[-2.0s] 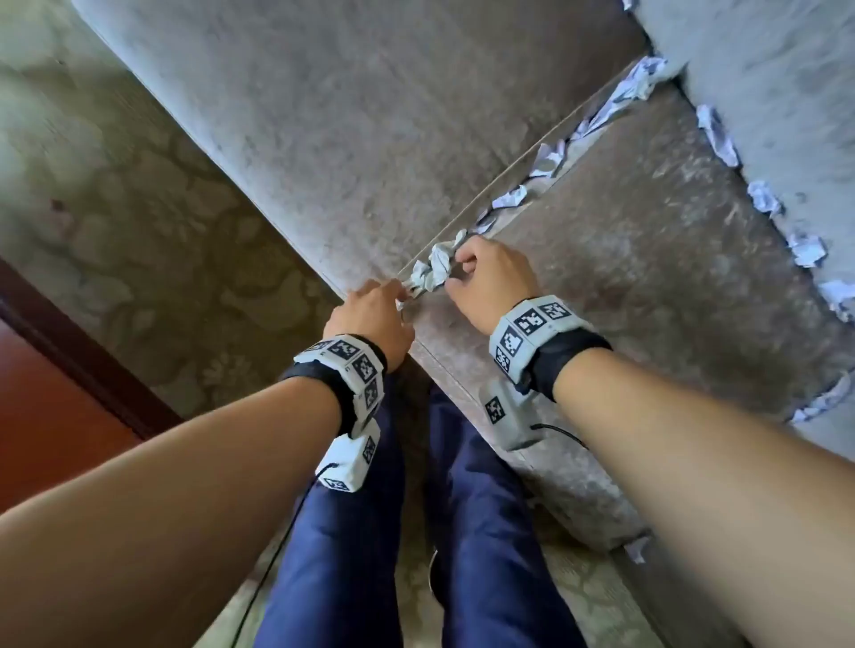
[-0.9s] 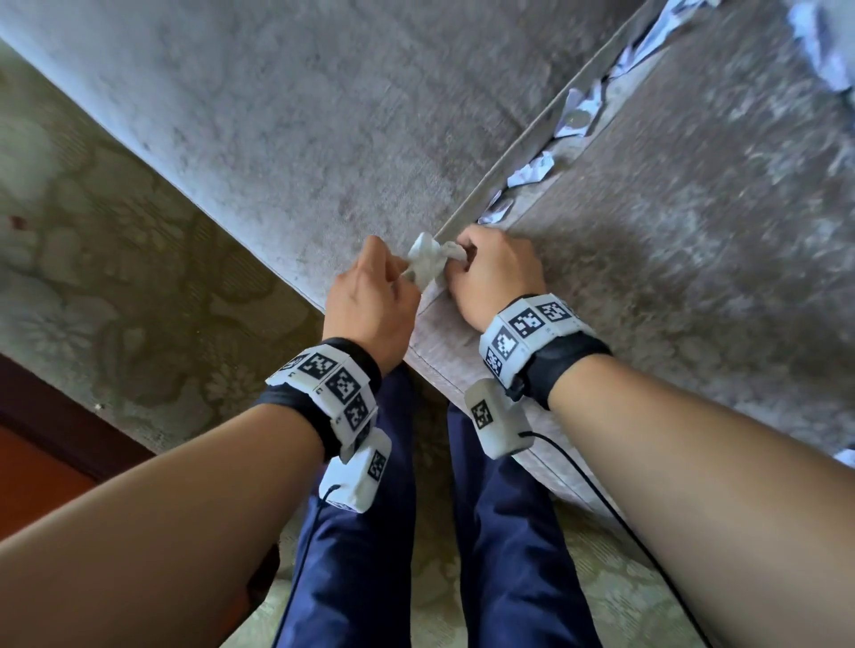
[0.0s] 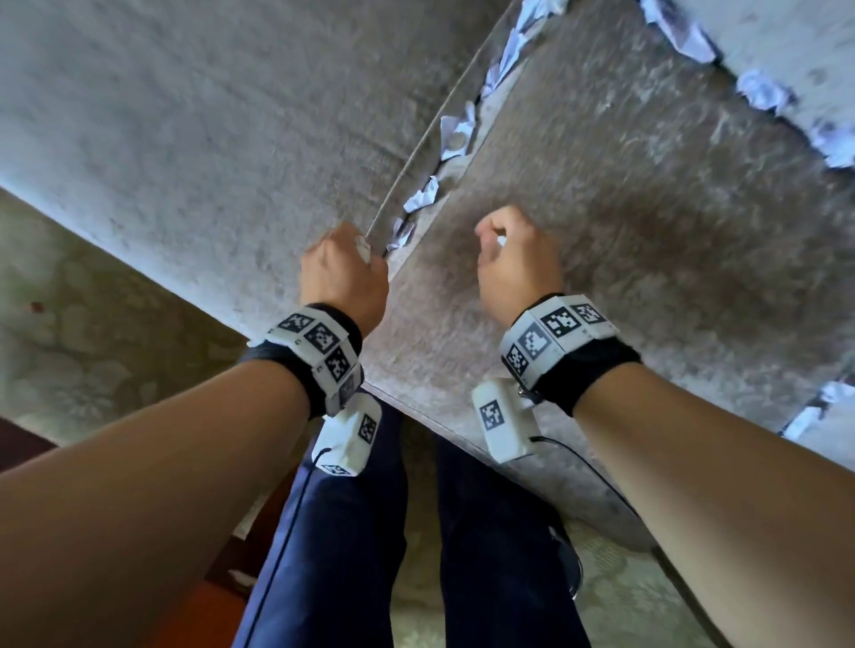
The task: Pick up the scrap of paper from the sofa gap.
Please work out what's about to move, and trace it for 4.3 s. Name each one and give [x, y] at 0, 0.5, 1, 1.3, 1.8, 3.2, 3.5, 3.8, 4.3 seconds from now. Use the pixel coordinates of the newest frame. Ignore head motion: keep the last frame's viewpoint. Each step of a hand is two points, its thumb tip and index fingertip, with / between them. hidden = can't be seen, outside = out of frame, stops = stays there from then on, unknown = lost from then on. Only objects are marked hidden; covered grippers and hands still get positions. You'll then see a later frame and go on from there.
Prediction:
crumpled white paper wad: [363, 249] hidden hidden hidden hidden [541, 233] [600, 237] [618, 245] [629, 252]
crumpled white paper wad: [501, 240] [474, 211] [442, 199] [443, 209] hidden [629, 265] [684, 287] [686, 298] [687, 300]
small folded paper scrap: [401, 235] [400, 237] [405, 233] [408, 226] [411, 223] [577, 249] [630, 266] [639, 278] [632, 289]
small lavender paper scrap: [421, 195] [421, 195] [421, 195] [423, 199] [425, 192] [588, 290] [636, 306] [642, 320] [643, 324]
left hand: [371, 246]/[365, 251] [402, 234]/[406, 220] [411, 229]/[400, 235] [412, 224]/[405, 236] [405, 222]/[404, 223] [583, 241]/[576, 250] [638, 236]/[640, 255] [646, 255]/[648, 271] [651, 267]/[652, 274]
right hand: [493, 239]/[477, 235] [446, 205]/[450, 192] [421, 208]/[418, 174] [422, 220]/[421, 185] [421, 205]/[425, 208] [601, 238]/[583, 257] [656, 259]/[640, 271] [660, 272]/[646, 271] [666, 275]/[652, 287]

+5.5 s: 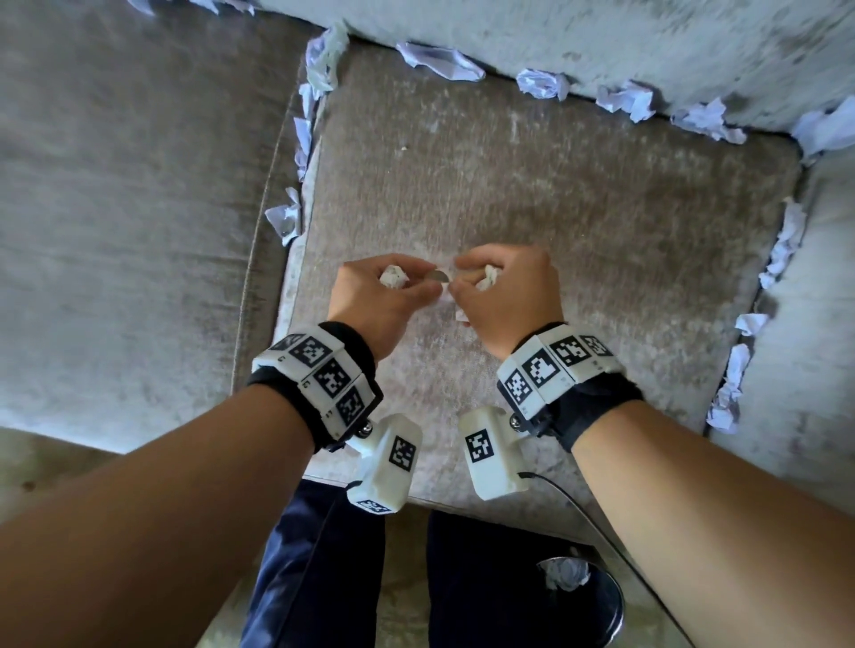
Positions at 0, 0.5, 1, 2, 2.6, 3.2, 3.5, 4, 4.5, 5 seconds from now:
crumpled white paper wad: [393, 277] [302, 259] [196, 258] [272, 232] [237, 235] [204, 235] [196, 192] [267, 153] [290, 141] hidden
crumpled white paper wad: [488, 277] [409, 250] hidden hidden hidden hidden hidden hidden hidden hidden
small lavender paper scrap: [462, 315] [374, 267] hidden hidden hidden hidden hidden hidden hidden hidden
squarish lavender paper scrap: [283, 216] [283, 216] [283, 216] [283, 216] [272, 214] [269, 211] [304, 185] [345, 166] [390, 147] [386, 150]
left hand: [442, 283]/[437, 276] [321, 259]/[323, 248] [213, 268]/[231, 263] [281, 219]/[294, 210] [238, 225]/[250, 236] [218, 234]/[228, 227] [203, 195]/[234, 197] [285, 135]/[285, 130] [316, 120]/[315, 136] [303, 151]/[308, 162]
right hand: [464, 274]/[455, 258] [380, 248]/[379, 267] [270, 216]/[295, 244] [339, 236]/[336, 239] [289, 223]/[305, 222] [277, 208]/[286, 224] [303, 190]/[306, 188] [367, 176]/[362, 191] [368, 120]/[385, 165] [363, 128]/[382, 168]

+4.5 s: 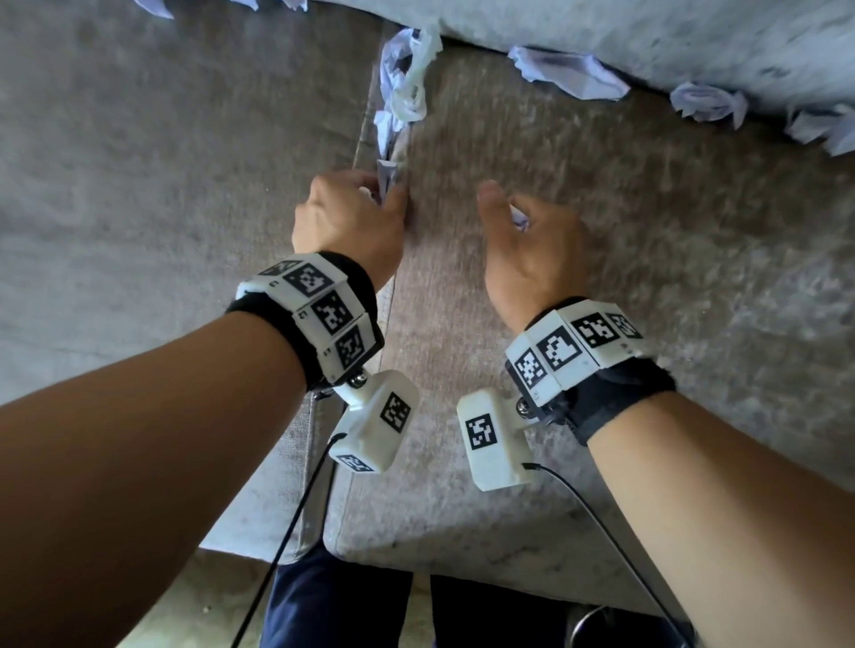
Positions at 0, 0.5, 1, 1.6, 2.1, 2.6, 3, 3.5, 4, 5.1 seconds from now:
crumpled white paper wad: [366, 192] hidden hidden hidden hidden hidden hidden hidden hidden [291, 223]
squarish lavender paper scrap: [518, 216] [510, 218] [508, 218] [504, 219] [504, 218] [501, 220] [501, 221] [501, 223] [499, 223] [405, 155]
lavender paper strip: [389, 176] [385, 180] [385, 187] [385, 190] [390, 182] [393, 189] [392, 192] [369, 152] [395, 205] [331, 208]
left hand: [403, 166]/[395, 181] [383, 204]/[387, 216] [357, 205]/[386, 192] [385, 204]/[379, 192] [385, 193]/[378, 207] [379, 193]/[378, 198] [385, 182]/[376, 196] [361, 163]/[357, 210] [393, 176]/[371, 243] [300, 199]/[312, 242]
right hand: [487, 178]/[518, 248] [476, 185]/[509, 248] [473, 184]/[508, 248] [469, 187]/[507, 250] [469, 188]/[509, 248] [467, 190]/[505, 248] [468, 192]/[506, 251] [469, 194]/[507, 253] [466, 192]/[505, 252] [368, 151]/[368, 126]

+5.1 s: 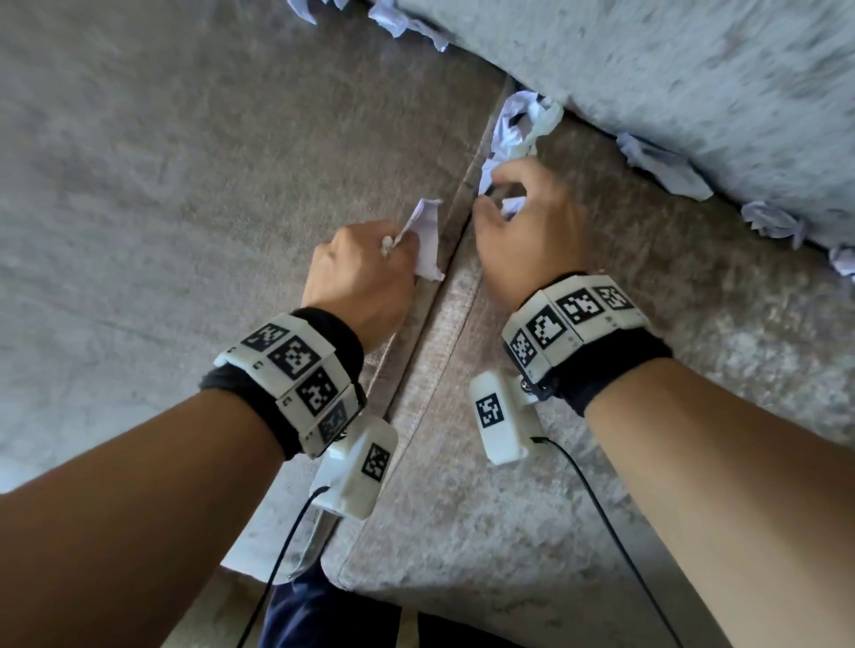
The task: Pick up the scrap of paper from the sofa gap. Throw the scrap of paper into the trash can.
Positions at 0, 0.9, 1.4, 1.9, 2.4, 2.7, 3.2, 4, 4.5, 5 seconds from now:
crumpled white paper wad: [387, 244] [374, 255] [376, 267] [398, 265] hidden hidden hidden hidden hidden hidden
lavender paper strip: [425, 238] [418, 243] [419, 255] [436, 250] [533, 185] [542, 167] [558, 194] [513, 273] [586, 315] [669, 490]
twisted lavender paper scrap: [509, 128] [494, 163] [467, 196] [491, 258] [616, 287] [670, 296] [643, 302] [618, 255] [652, 392] [683, 546]
pale greenish paper scrap: [541, 123] [541, 123] [541, 123] [541, 123] [541, 123] [541, 123] [557, 145] [517, 223] [602, 274] [699, 465]
long lavender paper scrap: [664, 166] [664, 166] [664, 166] [664, 166] [664, 166] [664, 166] [664, 166] [652, 152] [676, 349] [730, 537]
left hand: [405, 225]/[401, 266] [401, 241]/[383, 291] [406, 250]/[412, 298] [426, 253]/[428, 296] [539, 175]/[512, 133] [556, 156]/[522, 118] [564, 186]/[546, 210] [511, 268]/[505, 285] [586, 314]/[572, 343] [672, 491]/[673, 524]
right hand: [483, 196]/[484, 172] [465, 203]/[486, 212] [491, 216]/[490, 184] [508, 225]/[535, 291] [656, 268]/[660, 247] [702, 281]/[713, 268] [701, 257]/[686, 264] [687, 162]/[672, 171] [741, 323]/[702, 349] [771, 550]/[758, 548]

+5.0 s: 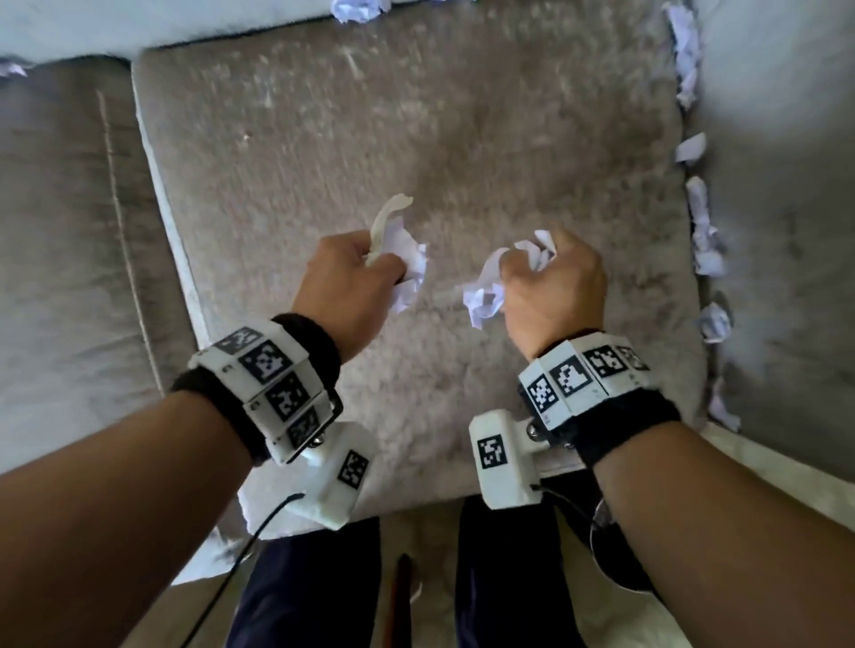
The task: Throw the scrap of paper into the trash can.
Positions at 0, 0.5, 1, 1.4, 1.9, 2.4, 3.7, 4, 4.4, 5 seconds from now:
lavender paper strip: [406, 262] [723, 397] [766, 528] [748, 564] [727, 580] [730, 590] [732, 556] hidden hidden hidden
twisted lavender paper scrap: [481, 305] [735, 468] [719, 581] [726, 577] hidden hidden hidden hidden hidden hidden
pale greenish paper scrap: [387, 220] [728, 358] [766, 493] [756, 533] [738, 550] [740, 561] [718, 578] [718, 581] [720, 583] [725, 558]
long lavender paper scrap: [501, 267] [750, 430] [755, 553] [732, 549] [721, 545] hidden hidden hidden hidden hidden
left hand: [397, 260]/[405, 282] [736, 403]/[725, 420] [792, 542]/[757, 537] [764, 569]/[736, 566] [743, 586]/[713, 577] [738, 592]/[719, 595] [745, 594]/[697, 587] [748, 602]/[723, 613] [733, 597]/[727, 610] [705, 587]/[724, 607]
right hand: [512, 247]/[510, 255] [773, 413]/[785, 421] [777, 553]/[758, 552] [722, 573]/[717, 580] [715, 575]/[683, 580] [701, 570]/[677, 586] [744, 591]/[731, 586] [736, 582]/[718, 576] [728, 593]/[733, 590] [715, 595]/[719, 593]

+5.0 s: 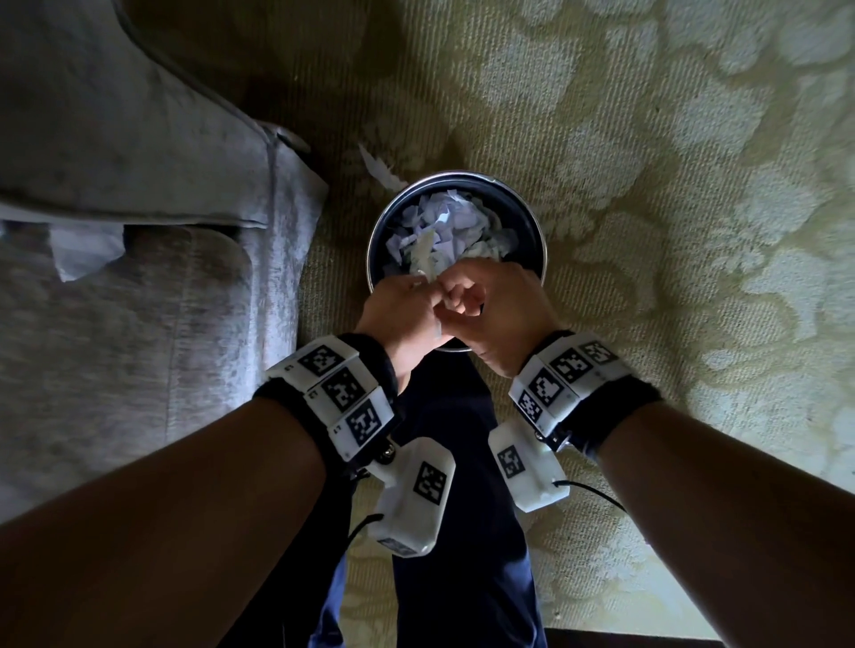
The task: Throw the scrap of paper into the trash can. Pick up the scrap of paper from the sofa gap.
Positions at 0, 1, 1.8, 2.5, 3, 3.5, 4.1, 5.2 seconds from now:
left hand: [443, 301]/[458, 302] [495, 232]/[440, 213] [582, 494]/[582, 453] outside outside outside outside outside
right hand: [430, 310]/[436, 301] [482, 255]/[490, 258] [730, 535]/[718, 532] outside outside outside outside outside

